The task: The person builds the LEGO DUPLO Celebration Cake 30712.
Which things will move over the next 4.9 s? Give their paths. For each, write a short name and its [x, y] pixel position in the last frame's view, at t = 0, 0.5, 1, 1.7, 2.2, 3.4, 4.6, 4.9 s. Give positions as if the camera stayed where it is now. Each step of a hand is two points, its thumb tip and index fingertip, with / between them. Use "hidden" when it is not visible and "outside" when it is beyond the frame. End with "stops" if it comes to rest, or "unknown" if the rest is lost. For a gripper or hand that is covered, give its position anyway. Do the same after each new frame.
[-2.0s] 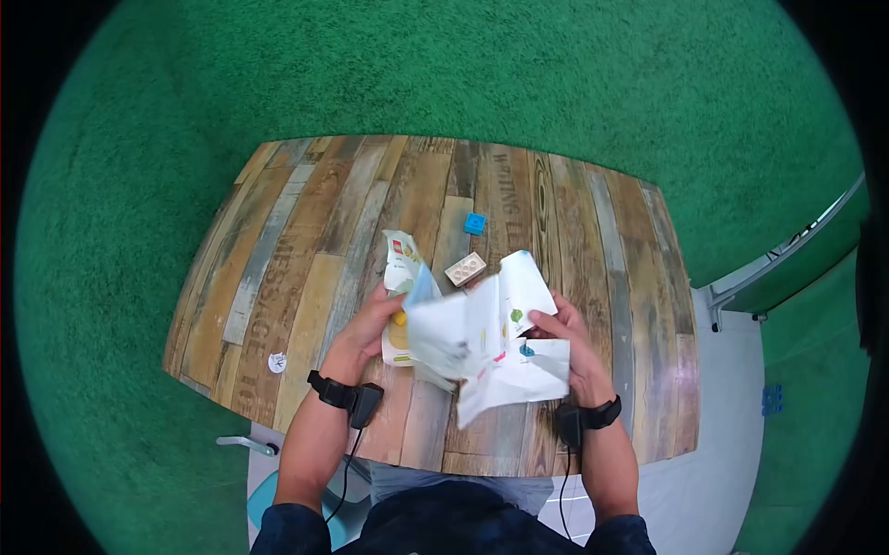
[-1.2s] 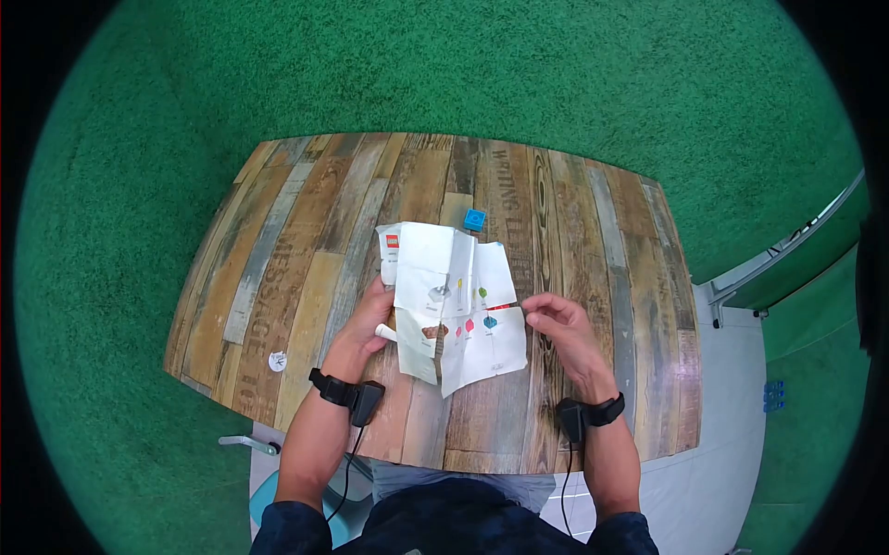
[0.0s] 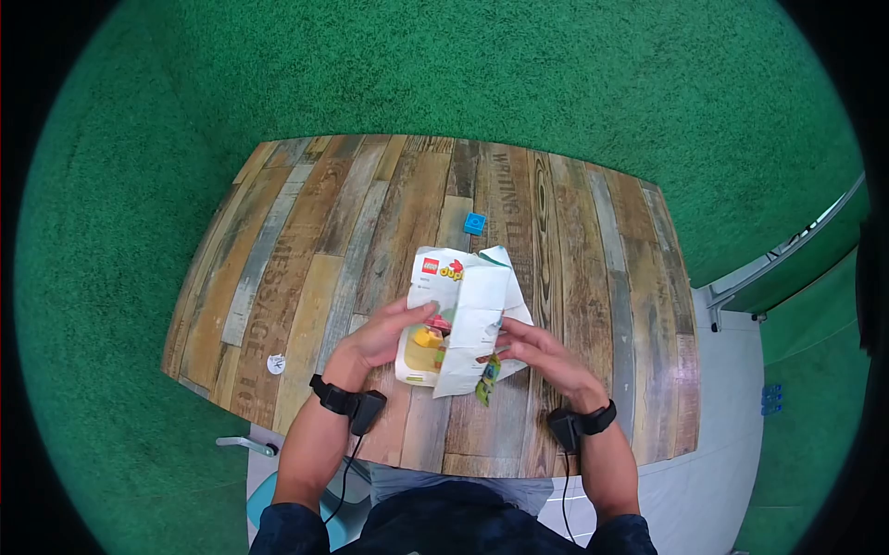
DUPLO instruction sheet: [465, 319] [471, 335] [472, 330] [494, 314] [500, 315] [518, 339] [552, 311] [535, 322]
left hand: [431, 302]/[448, 293] [442, 320]/[463, 311] [434, 308]/[456, 302] [420, 281]/[443, 274] [427, 289]/[450, 279] [440, 344]/[481, 314] [468, 332]/[485, 310] [453, 320]/[489, 296]
right hand: [507, 343]/[486, 319] [505, 340]/[490, 345] [517, 321]/[496, 337] [587, 294]/[554, 287] [585, 293]/[546, 289] [562, 317]/[524, 310] [609, 304]/[562, 279] [585, 309]/[541, 292]

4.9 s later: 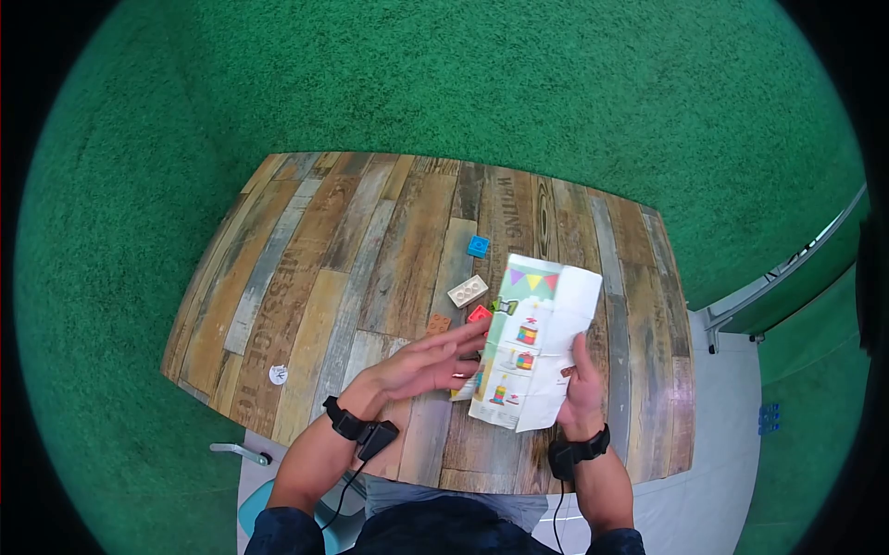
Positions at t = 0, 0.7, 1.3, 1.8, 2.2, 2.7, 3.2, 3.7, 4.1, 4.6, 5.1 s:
DUPLO instruction sheet: [535, 344] [510, 342] [501, 338] [450, 321] [377, 327] stops
blue square brick: [478, 247] [478, 247] [478, 247] [478, 247] [478, 247] [478, 247] [471, 253] [441, 308] [452, 325] [476, 335] [466, 335]
white rectangular brick: [468, 291] [468, 291] [468, 291] [468, 291] [468, 291] [468, 291] [465, 302] [461, 314] [470, 328] [480, 309] [480, 309]
coral pink square brick: [478, 315] [478, 315] [478, 315] [478, 315] [478, 315] [478, 315] [478, 315] [480, 325] [491, 344] stops
pink flower piece: [498, 337] [498, 337] [498, 337] [498, 337] [498, 337] [498, 337] [498, 337] [498, 337] [524, 317] [542, 314] [542, 314]
white toy candle with yellow flame: hidden hidden hidden hidden [479, 344] [479, 344] [479, 344] [479, 344] [501, 333] [517, 348] [517, 348]
brown 2x4 plate: [438, 325] [438, 325] [438, 325] [438, 325] [438, 325] [438, 325] [438, 325] [438, 339] [452, 359] [465, 363] [453, 360]
brown 2x4 plate: [459, 369] [459, 369] [459, 369] [459, 369] [459, 369] [459, 369] [459, 369] [456, 366] [486, 351] [511, 332] [516, 330]
yellow square brick: [462, 391] [462, 391] [462, 391] [462, 391] [462, 391] [462, 391] [462, 391] [467, 384] [503, 365] [523, 360] [521, 360]
left hand: [456, 341]/[490, 318] [471, 343]/[491, 334] [461, 338]/[485, 327] [420, 294]/[431, 291] [360, 312]/[361, 290] [430, 285]/[444, 256] [498, 295]/[503, 269] [442, 362]/[466, 305] [447, 368]/[476, 320] [463, 374]/[485, 324] [452, 359]/[461, 317]
right hand: [583, 332]/[541, 315] [553, 334]/[519, 321] [536, 334]/[522, 318] [538, 327]/[526, 306] [572, 319]/[559, 305] [560, 325]/[547, 320] [511, 363]/[500, 345] [479, 431]/[454, 388] [497, 401]/[482, 361] [515, 380]/[511, 342] [522, 375]/[518, 340]

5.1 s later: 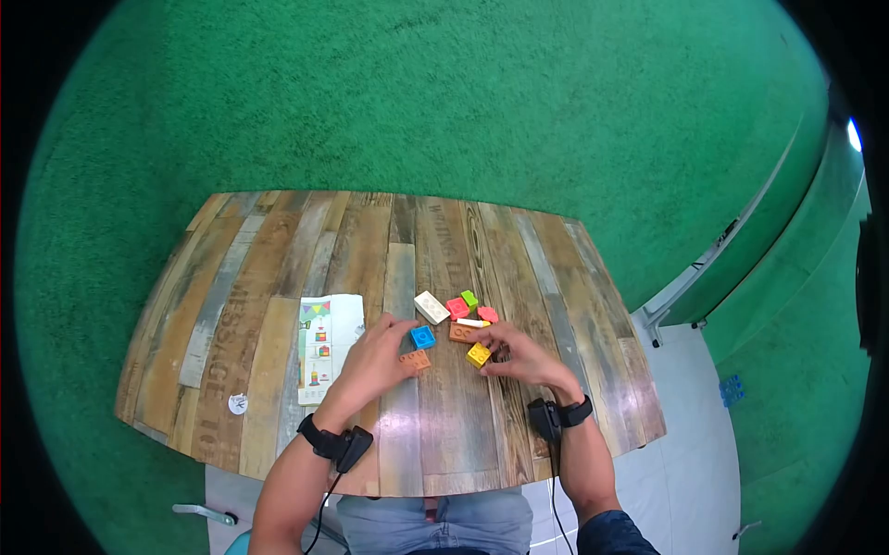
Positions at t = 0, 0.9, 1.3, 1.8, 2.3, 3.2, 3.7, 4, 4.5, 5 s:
brown 2x4 plate: [414, 362] [423, 376] [419, 370] [422, 378] [421, 381] [420, 388] [422, 388] [428, 392] [434, 395] [436, 395]
yellow square brick: [478, 355] [507, 355] [523, 349] [523, 349] [523, 349] [513, 348] [507, 308] [522, 301] [504, 307] [489, 321]
left hand: [413, 362]/[416, 321] [420, 396]/[440, 341] [418, 388]/[423, 331] [409, 390]/[415, 361] [408, 390]/[413, 365] [407, 398]/[410, 373] [410, 400]/[411, 376] [411, 402]/[416, 379] [418, 407]/[424, 382] [421, 408]/[429, 383]
right hand: [482, 370]/[472, 336] [503, 363]/[500, 351] [470, 367]/[461, 343] [497, 317]/[480, 290] [481, 313]/[454, 297] [520, 361]/[519, 337] [508, 311]/[507, 304] [525, 300]/[523, 293] [508, 312]/[505, 301] [492, 327]/[488, 313]

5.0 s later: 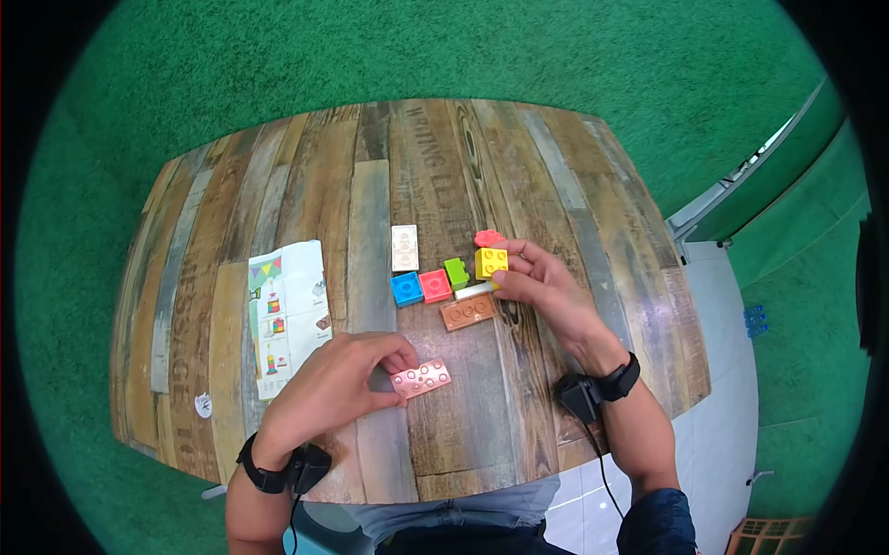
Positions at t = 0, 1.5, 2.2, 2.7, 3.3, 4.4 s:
brown 2x4 plate: [420, 379] [428, 342] [406, 327] [421, 378] [424, 385] [413, 317]
brown 2x4 plate: [467, 311] [467, 311] [467, 311] [467, 311] [462, 290] [473, 295]
yellow square brick: [490, 264] [477, 295] [463, 315] [448, 348] [462, 336] [460, 324]
left hand: [401, 399]/[407, 362] [413, 358]/[430, 309] [417, 340]/[429, 309] [431, 374]/[441, 384] [436, 386]/[449, 373] [394, 329]/[398, 301]
right hand: [497, 270]/[490, 245] [486, 307]/[477, 272] [474, 331]/[460, 289] [464, 354]/[449, 331] [483, 332]/[472, 317] [489, 292]/[494, 229]

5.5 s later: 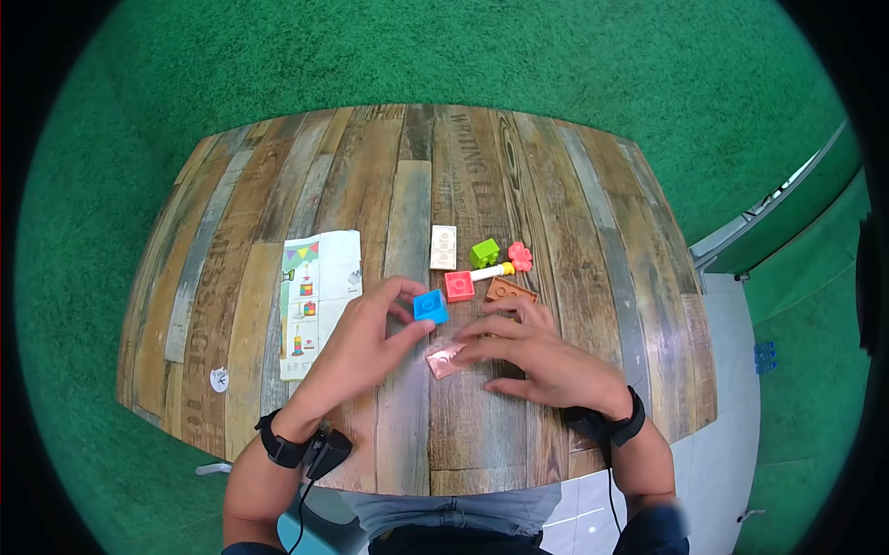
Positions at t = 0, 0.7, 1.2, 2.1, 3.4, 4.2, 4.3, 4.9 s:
blue square brick: [431, 308] [436, 306] [436, 315] [448, 334] [410, 310] [396, 308] stops
coral pink square brick: [458, 286] [458, 286] [458, 286] [458, 286] [458, 286] [455, 309] [457, 306] [446, 322]
brown 2x4 plate: [449, 359] [478, 338] [480, 333] [472, 339] [433, 311] [419, 299] stops
left hand: [424, 324]/[424, 293] [412, 284]/[443, 303] [417, 287]/[451, 305] [450, 317]/[448, 326] [414, 293]/[425, 334] [397, 268]/[413, 310] stops
right hand: [495, 383]/[465, 356] [500, 325]/[499, 318] [503, 302]/[494, 313] [500, 308]/[491, 322] [524, 278]/[503, 278] [497, 328]/[473, 317] [494, 333]/[470, 315] [483, 367]/[457, 339]

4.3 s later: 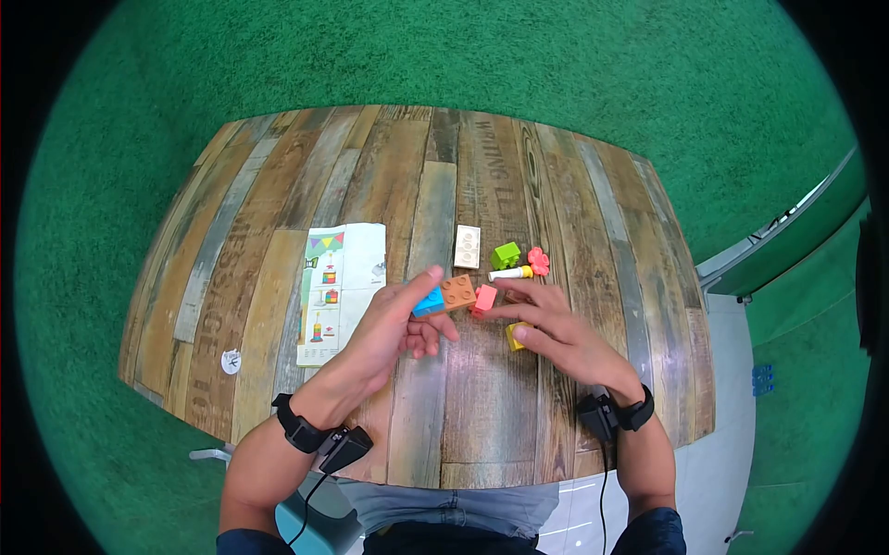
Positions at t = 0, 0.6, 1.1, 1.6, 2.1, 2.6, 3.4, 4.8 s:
blue square brick: [428, 301] [427, 300] [443, 315] [443, 316] [470, 339] [474, 339] [475, 342] [480, 363]
coral pink square brick: [483, 301] [472, 316] [500, 340] [518, 322] [504, 331] [505, 334] [511, 346] [513, 367]
brown 2x4 plate: [450, 294] [449, 293] [464, 309] [465, 311] hidden hidden hidden [496, 381]
left hand: [433, 262]/[441, 304] [431, 260]/[438, 307] [449, 273]/[451, 326] [450, 279]/[457, 323] [476, 311]/[496, 337] [486, 326]/[498, 338] [486, 325]/[490, 353] [492, 338]/[476, 388]
right hand: [516, 329]/[493, 312] [503, 361]/[480, 334] [506, 362]/[499, 333] [523, 343]/[520, 318] [508, 350]/[507, 309] [516, 353]/[505, 312] [510, 352]/[494, 314] [508, 352]/[490, 359]

